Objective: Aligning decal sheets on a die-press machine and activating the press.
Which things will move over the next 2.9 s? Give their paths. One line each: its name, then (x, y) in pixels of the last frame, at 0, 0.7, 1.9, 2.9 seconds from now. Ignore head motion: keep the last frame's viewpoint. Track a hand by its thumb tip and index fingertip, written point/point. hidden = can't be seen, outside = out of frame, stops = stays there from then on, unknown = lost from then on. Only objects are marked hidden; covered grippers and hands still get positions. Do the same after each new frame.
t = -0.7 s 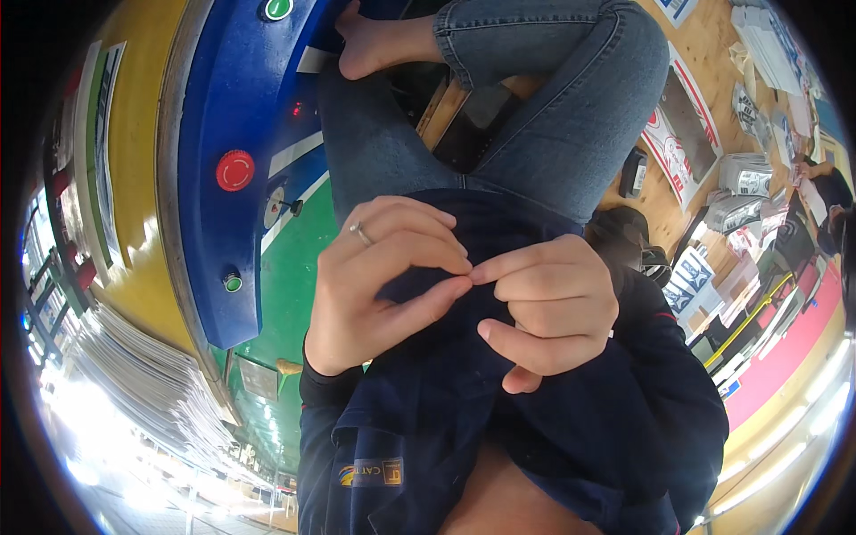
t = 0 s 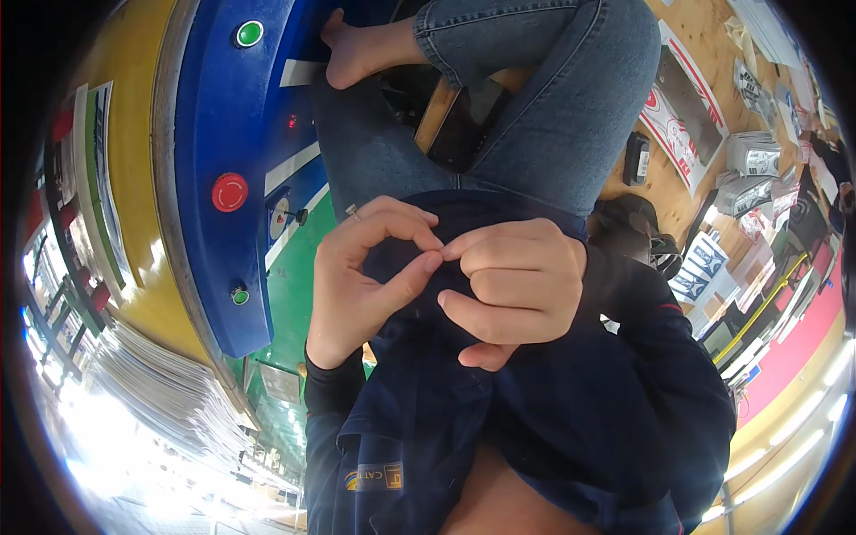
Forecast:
blue and white printed decal sheet: (106, 190) (106, 190) (106, 190) (163, 325)
left hand: (435, 264)/(428, 251) (434, 284)/(436, 266) (367, 207)/(352, 207) (294, 162)/(286, 140)
right hand: (460, 353)/(450, 297) (495, 365)/(460, 298) (162, 82)/(134, 72) (257, 285)/(226, 302)

